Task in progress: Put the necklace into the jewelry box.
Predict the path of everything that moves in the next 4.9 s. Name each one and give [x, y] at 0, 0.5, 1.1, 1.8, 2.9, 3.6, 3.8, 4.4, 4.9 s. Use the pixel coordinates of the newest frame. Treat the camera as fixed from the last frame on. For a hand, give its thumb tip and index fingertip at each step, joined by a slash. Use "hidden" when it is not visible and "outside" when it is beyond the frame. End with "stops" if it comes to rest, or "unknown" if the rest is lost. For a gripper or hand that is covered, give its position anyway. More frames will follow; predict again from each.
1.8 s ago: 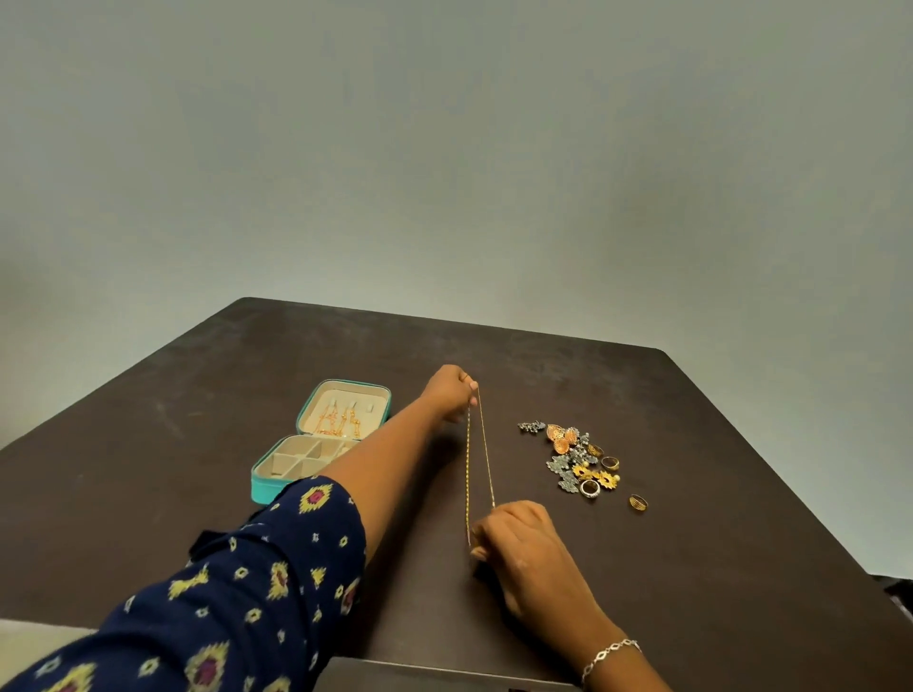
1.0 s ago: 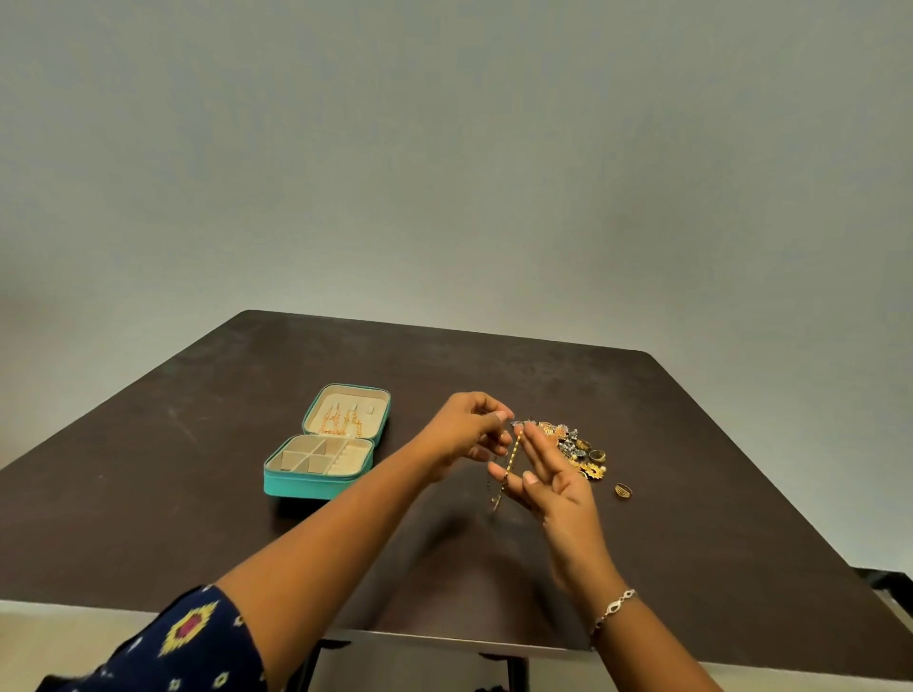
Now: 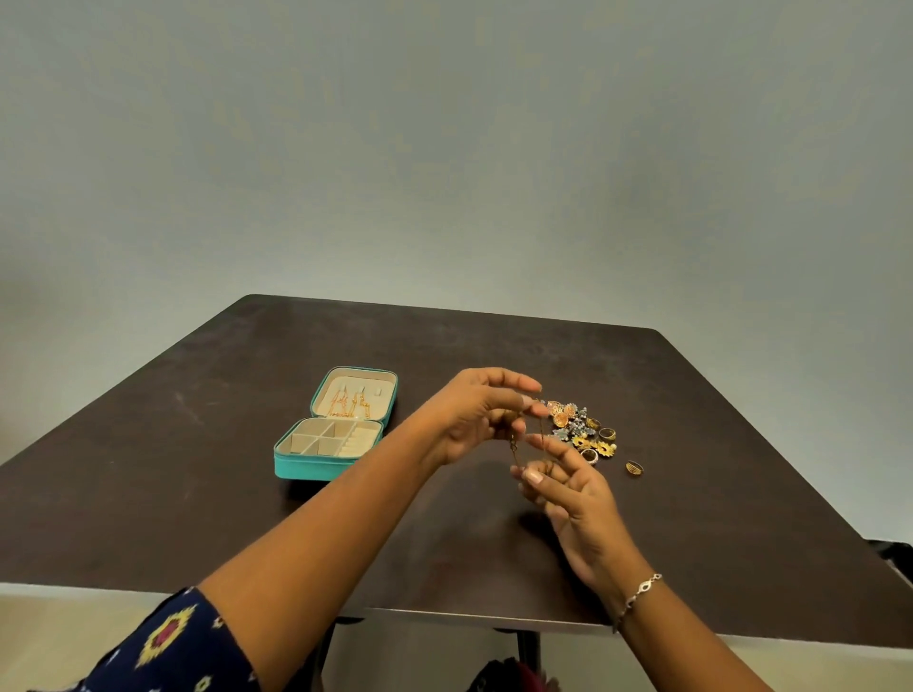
gold chain necklace: [515, 447] [508, 443] [472, 433] [436, 391] [303, 334] [267, 349] [282, 346] [308, 362] [323, 370]
left hand: [530, 406]/[540, 391] [471, 416]/[481, 403] [446, 443]/[453, 429] [309, 384]/[313, 381] [313, 406]/[316, 363] stops
right hand: [523, 476]/[527, 437] [546, 471]/[557, 452] [534, 422]/[533, 409] [494, 370]/[493, 364] [378, 326]/[372, 320] [355, 334]/[347, 329] [355, 337]/[347, 334] [370, 360]/[364, 356] [376, 388]/[371, 363]

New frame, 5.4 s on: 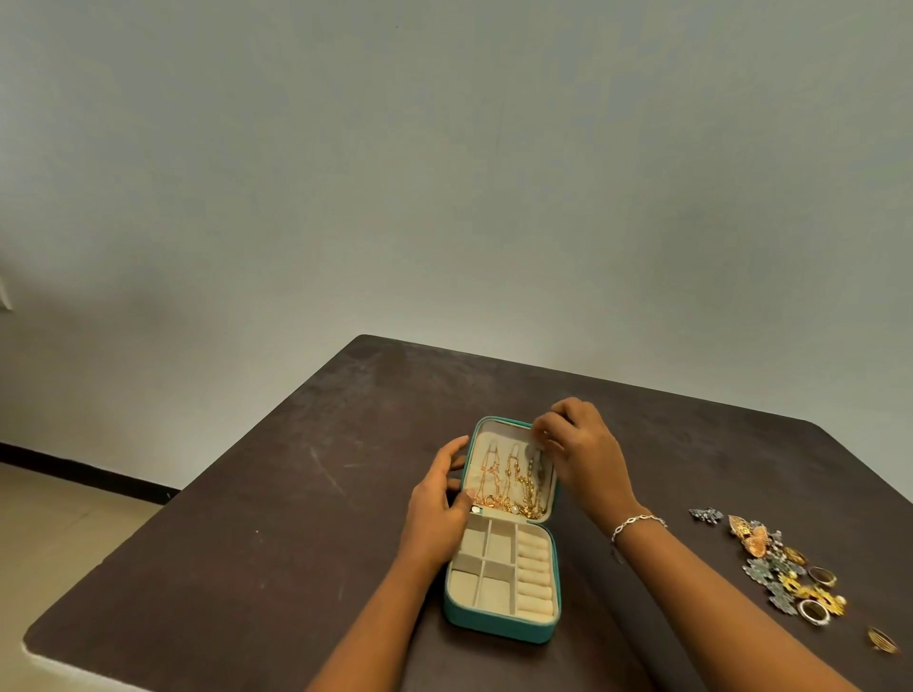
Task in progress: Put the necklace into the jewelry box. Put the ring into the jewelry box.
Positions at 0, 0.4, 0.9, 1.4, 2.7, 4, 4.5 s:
gold chain necklace: [532, 478] [644, 526] stops
teal jewelry box: [506, 526] [507, 524] [543, 524] [618, 551] [621, 566] stops
gold ring: [882, 639] [882, 639] [882, 639] [882, 639] [881, 652] [627, 589] [614, 594]
left hand: [471, 488]/[474, 435] [472, 492]/[479, 439] [491, 488]/[506, 468] [585, 521]/[574, 488] [604, 540]/[578, 506] [607, 587]/[616, 568] [606, 596]/[605, 591]
right hand: [535, 453]/[537, 435] [551, 482]/[534, 465] [591, 481]/[573, 462] [660, 506]/[639, 489] [885, 646]/[880, 652] [631, 586]/[625, 587] [621, 604]/[618, 592]

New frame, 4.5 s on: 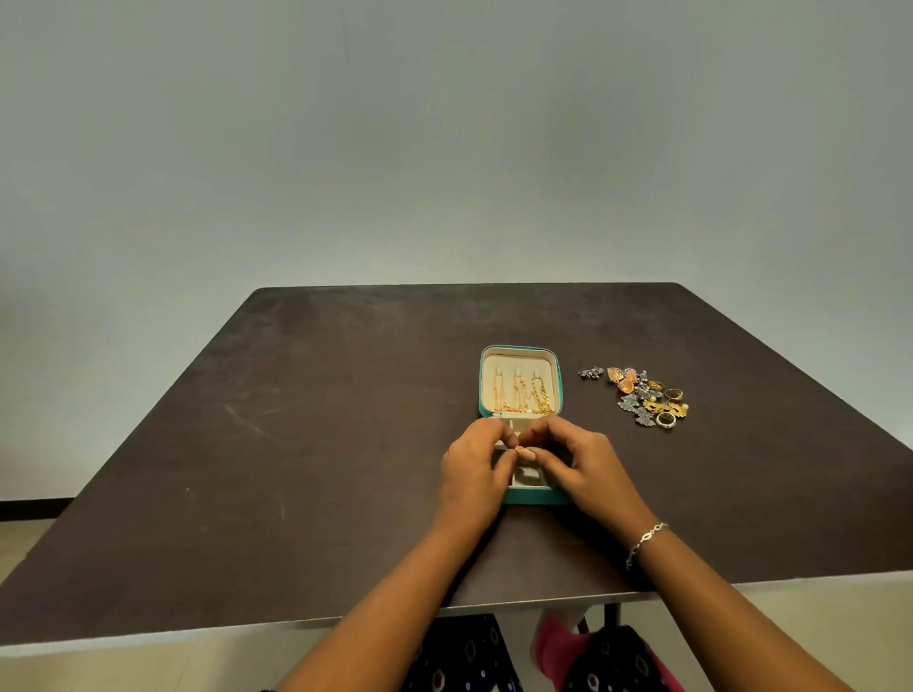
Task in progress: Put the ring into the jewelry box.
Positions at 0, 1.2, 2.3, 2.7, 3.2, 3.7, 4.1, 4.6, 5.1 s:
gold ring: [515, 444] [533, 446] [550, 430] stops
gold ring: [673, 394] [673, 394] [673, 394] [673, 394] [673, 393] [643, 372] [524, 431] [516, 439] [553, 424]
right hand: [522, 450]/[519, 442] [537, 447]/[534, 441] [550, 425]/[546, 418] [621, 394]/[618, 391] [686, 396]/[670, 390] [640, 373]/[639, 373] [530, 429]/[528, 431] [517, 445]/[516, 434] [561, 423]/[554, 414]

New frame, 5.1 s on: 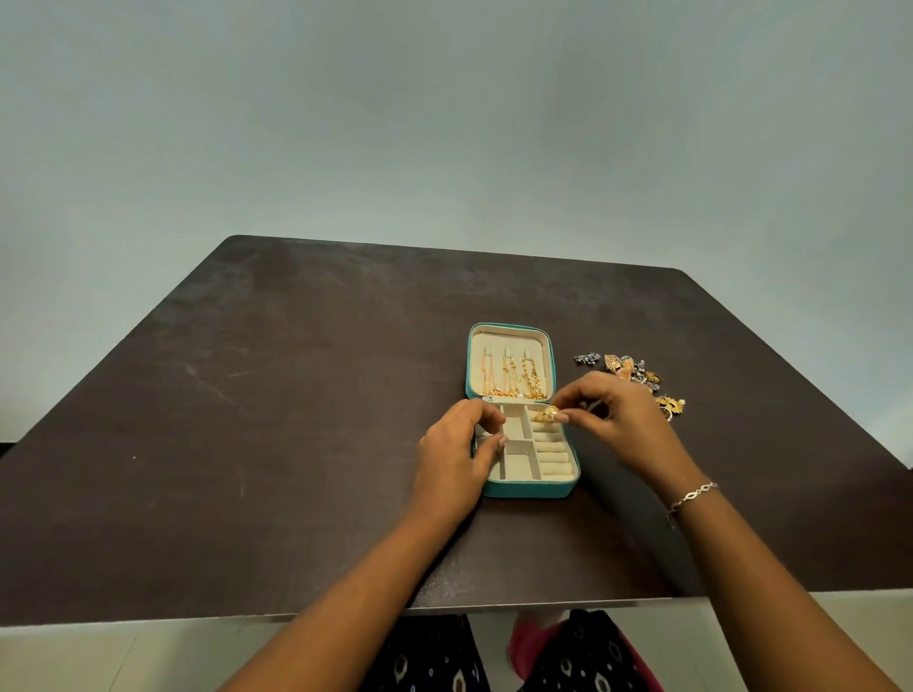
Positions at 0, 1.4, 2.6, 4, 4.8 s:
silver ring: [663, 414] [663, 414] [664, 412] [513, 435] [547, 436]
right hand: [557, 414]/[550, 403] [575, 439]/[550, 409] [669, 415]/[663, 414] [515, 435]/[512, 430] [554, 434]/[546, 425]

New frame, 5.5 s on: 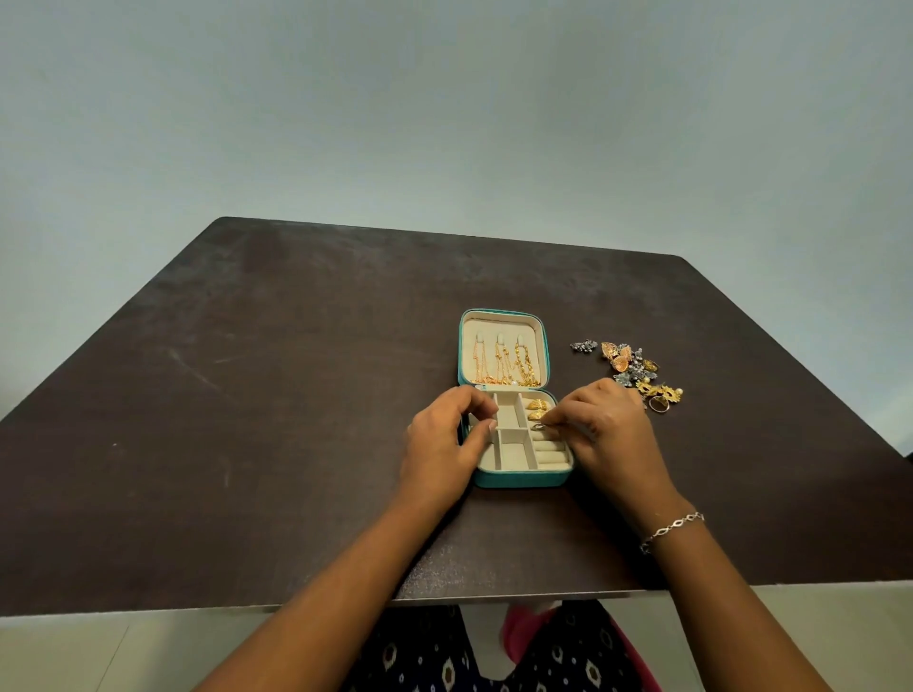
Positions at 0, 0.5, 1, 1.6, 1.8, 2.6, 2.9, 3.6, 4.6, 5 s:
gold ring: [658, 404] [658, 404] [661, 402] [559, 395] [510, 416] [549, 425] [544, 434] stops
right hand: [550, 434]/[544, 424] [674, 402]/[670, 397] [655, 397]/[662, 398] [556, 399]/[558, 390] [515, 422]/[511, 411] [553, 427]/[546, 412] [548, 438]/[541, 424] [555, 437]/[542, 428] [677, 375]/[671, 372] [647, 359]/[647, 362]

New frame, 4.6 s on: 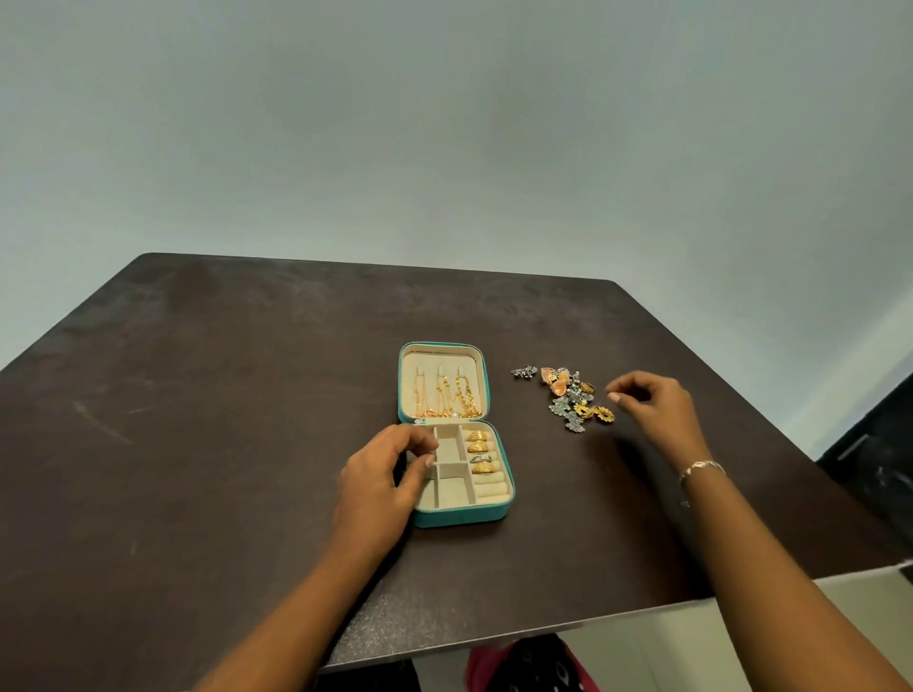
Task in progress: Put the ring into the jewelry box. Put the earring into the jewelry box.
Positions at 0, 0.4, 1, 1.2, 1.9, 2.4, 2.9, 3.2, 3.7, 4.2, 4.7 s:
gold ring: [586, 388] [586, 384] [509, 394] [451, 436] [434, 450] [480, 466] [485, 475] [484, 479] [484, 480] [488, 471] [488, 471]
right hand: [610, 397]/[604, 395] [584, 381]/[584, 384] [511, 394]/[508, 398] [454, 434]/[451, 439] [437, 458]/[428, 443] [488, 462]/[481, 453] [488, 484]/[478, 473] [487, 486]/[481, 477] [525, 478]/[485, 466] [567, 446]/[559, 441] [604, 424]/[602, 402]

